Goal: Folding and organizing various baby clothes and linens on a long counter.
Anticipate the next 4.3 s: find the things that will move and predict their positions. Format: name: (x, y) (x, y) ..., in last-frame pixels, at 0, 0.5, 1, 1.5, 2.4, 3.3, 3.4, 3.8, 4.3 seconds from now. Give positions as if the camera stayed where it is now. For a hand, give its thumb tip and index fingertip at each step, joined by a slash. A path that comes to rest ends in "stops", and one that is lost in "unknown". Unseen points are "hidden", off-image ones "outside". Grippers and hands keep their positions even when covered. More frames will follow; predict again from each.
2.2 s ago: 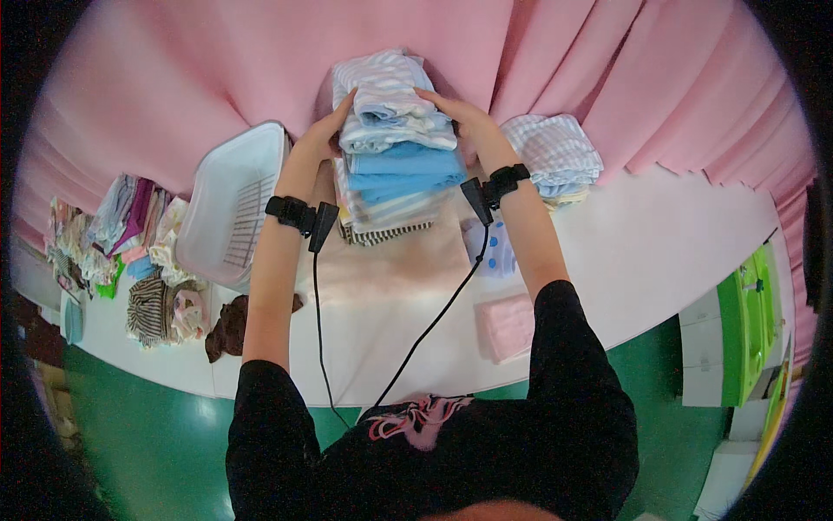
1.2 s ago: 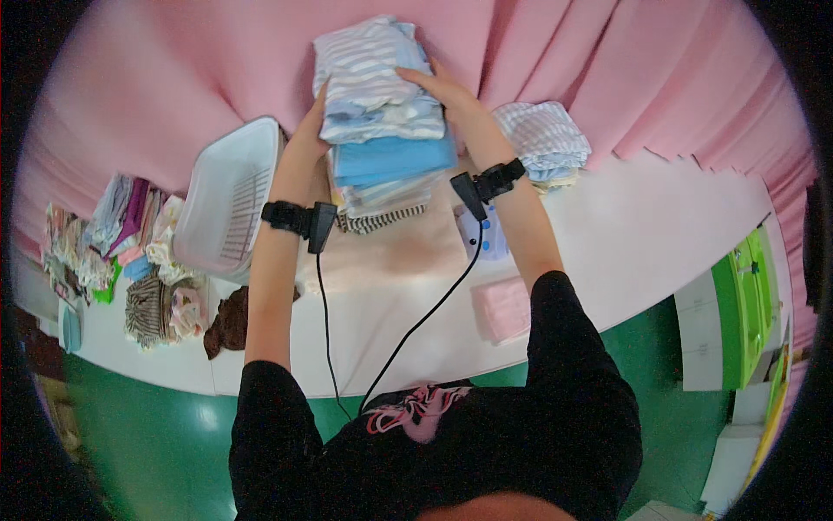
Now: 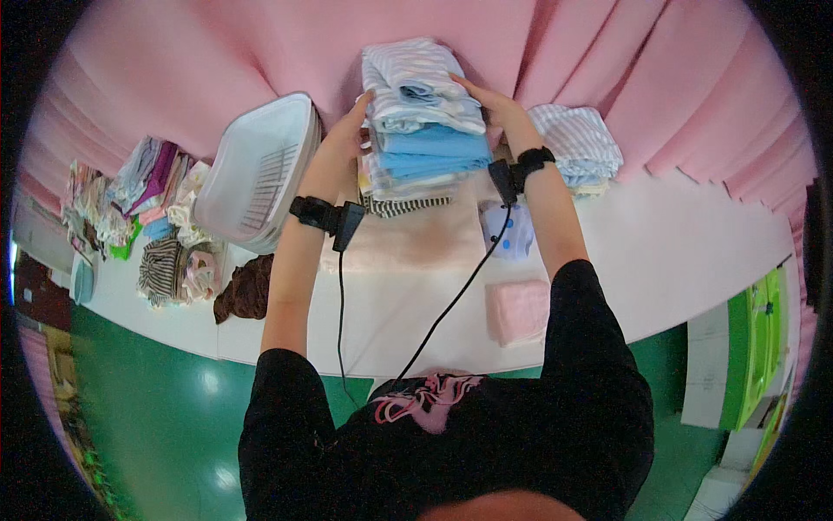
stack of blue and blue-striped folded linens: (424, 109) (429, 108) (449, 97) (552, 128) (624, 257) (633, 257) stops
peach blanket with striped folded linens stacked on it: (406, 208) (406, 208) (406, 208) (406, 208) (406, 208) (394, 182) (400, 181) (401, 189) (398, 238)
left hand: (369, 93)/(378, 113) (375, 108)/(385, 130) (394, 83)/(412, 100) (495, 104)/(520, 116) (585, 234)/(586, 241) (341, 194)/(333, 206) (349, 188)/(337, 200) (361, 206)/(368, 211) unknown

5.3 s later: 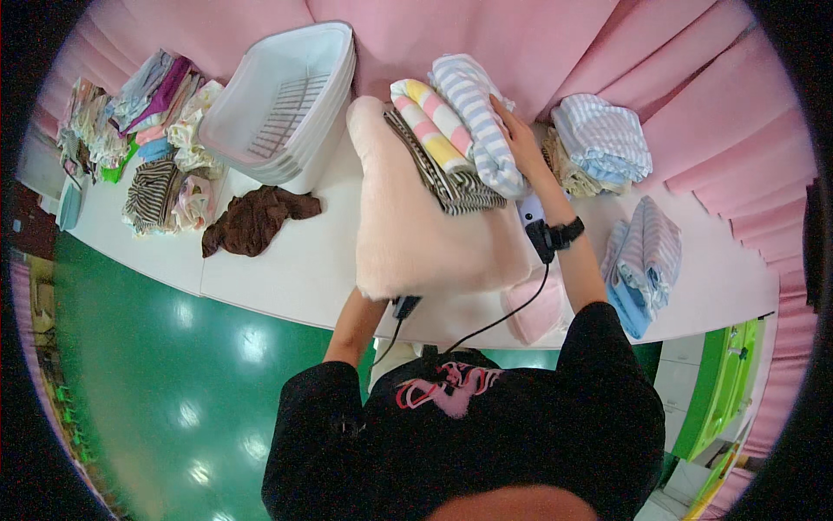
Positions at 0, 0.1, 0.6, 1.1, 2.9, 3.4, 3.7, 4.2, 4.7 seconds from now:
peach blanket with striped folded linens stacked on it: (440, 182) (438, 186) (242, 240) (119, 361) (122, 171) (130, 168) (129, 168) (121, 177) (143, 143)
right hand: (493, 124)/(493, 98) (501, 131)/(503, 97) (340, 196)/(355, 67) (64, 301)/(57, 266) (120, 170)/(121, 150) (130, 146)/(151, 138) (129, 150)/(149, 136) (128, 170)/(144, 154) (147, 125)/(162, 111)

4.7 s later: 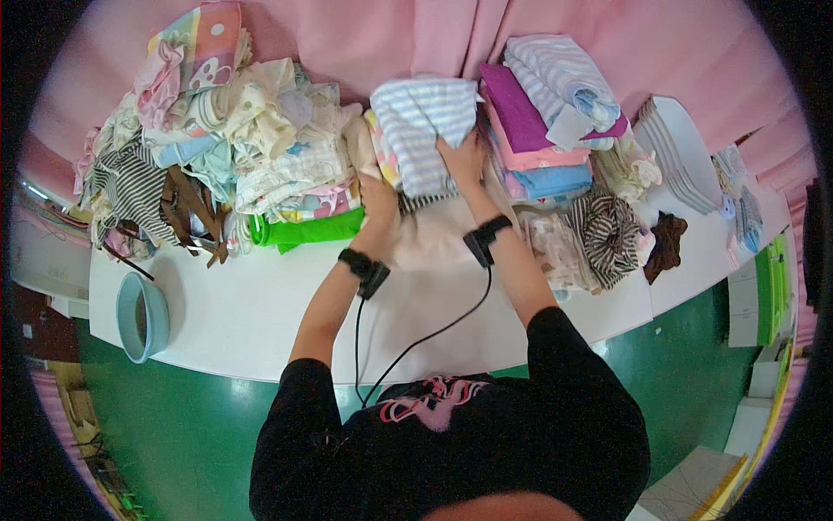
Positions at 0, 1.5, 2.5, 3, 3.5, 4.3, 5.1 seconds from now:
peach blanket with striped folded linens stacked on it: (423, 169) (463, 184) stops
left hand: (390, 176)/(359, 170) (455, 289)/(456, 264) (694, 307)/(694, 301) (727, 272)/(723, 270) (744, 234)/(742, 238) (741, 216)/(732, 223) (764, 251)/(751, 238)
right hand: (437, 138)/(474, 121) (554, 314)/(550, 308) (690, 365)/(686, 363) (733, 297)/(728, 295) (763, 249)/(758, 249) (751, 227)/(742, 226) (772, 242)/(764, 235)

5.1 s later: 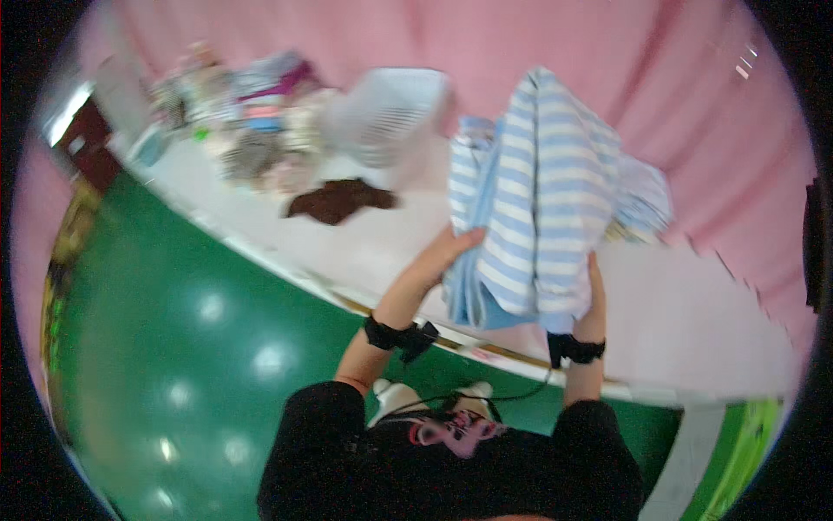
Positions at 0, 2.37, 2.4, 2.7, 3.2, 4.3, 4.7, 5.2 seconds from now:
stack of blue and blue-striped folded linens: (531, 202) (243, 91) (236, 91) stops
stack of blue-striped, light blue and beige clothes: (639, 201) (639, 201) (639, 201) (639, 201) (639, 201) (639, 201) (606, 193) (605, 193)
left hand: (483, 232)/(483, 218) (234, 86)/(237, 77) (229, 84)/(233, 77) (203, 95)/(207, 87) (253, 164)/(264, 173) (569, 162)/(563, 184) (586, 167)/(565, 171) (590, 177)/(566, 170)
right hand: (594, 254)/(569, 237) (228, 80)/(238, 71) (223, 81)/(232, 72) (209, 110)/(214, 106) (287, 251)/(289, 259) (648, 230)/(640, 245) (637, 185)/(651, 202) (633, 199)/(630, 216)

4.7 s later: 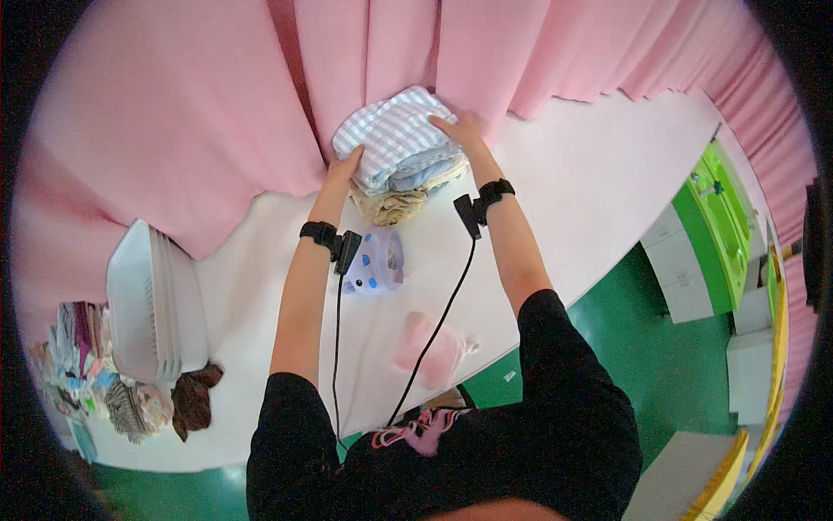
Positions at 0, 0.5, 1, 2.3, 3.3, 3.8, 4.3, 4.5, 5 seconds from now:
stack of blue-striped, light blue and beige clothes: (401, 151) (397, 153) (395, 151) (251, 216) hidden hidden (50, 333) (52, 333) (47, 353)
left hand: (357, 145)/(343, 160) (369, 152)/(341, 160) (364, 153)/(356, 179) (194, 235)/(211, 205) unknown
right hand: (430, 116)/(461, 113) (437, 133)/(448, 142) (433, 137)/(444, 142) (330, 190)/(339, 127) unknown

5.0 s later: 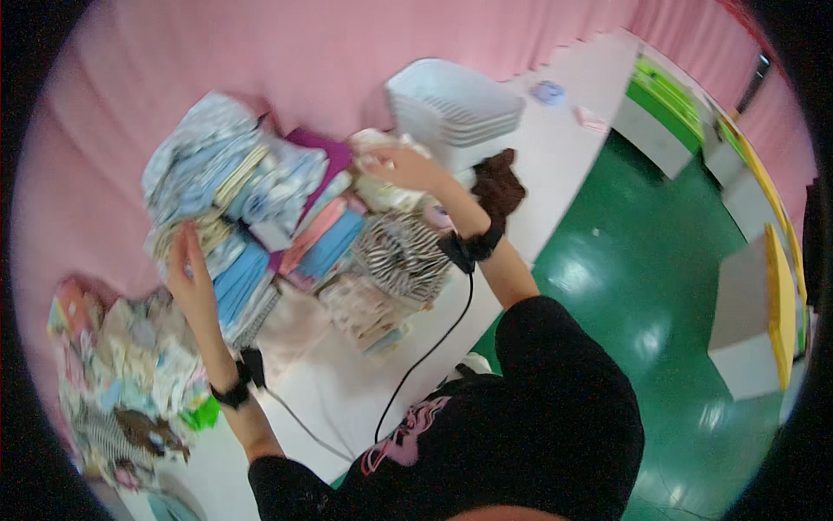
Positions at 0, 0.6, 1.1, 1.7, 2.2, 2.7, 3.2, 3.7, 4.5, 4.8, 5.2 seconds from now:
small stack of cream patterned and pastel baby clothes: (364, 313) (364, 315) (359, 313) (101, 151) (122, 189) (128, 205) (145, 180) (170, 190) (176, 204) (164, 190) (147, 199)
small clothes stack topped with black-and-white striped garment: (401, 258) (402, 259) (393, 258) (389, 271) (390, 277) (205, 50) (186, 106) (198, 134) (204, 137) (187, 119) (184, 123)
left hand: (196, 238)/(194, 227) (339, 323)/(348, 336) (342, 309)/(354, 307) (107, 200)/(103, 188) (97, 201)/(110, 192) (116, 214)/(126, 210) (125, 182)/(130, 184) (170, 164)/(164, 158) (177, 177)/(172, 172) (146, 160)/(146, 157) (123, 252)/(128, 237)
right hand: (363, 170)/(363, 152) (422, 247)/(429, 224) (405, 258)/(400, 229) (403, 270)/(398, 251) (407, 277)/(400, 271) (262, 81)/(255, 76) (195, 74)/(197, 60) (183, 131)/(187, 126) (176, 162)/(174, 141) (156, 112)/(162, 89) (295, 88)/(289, 68)

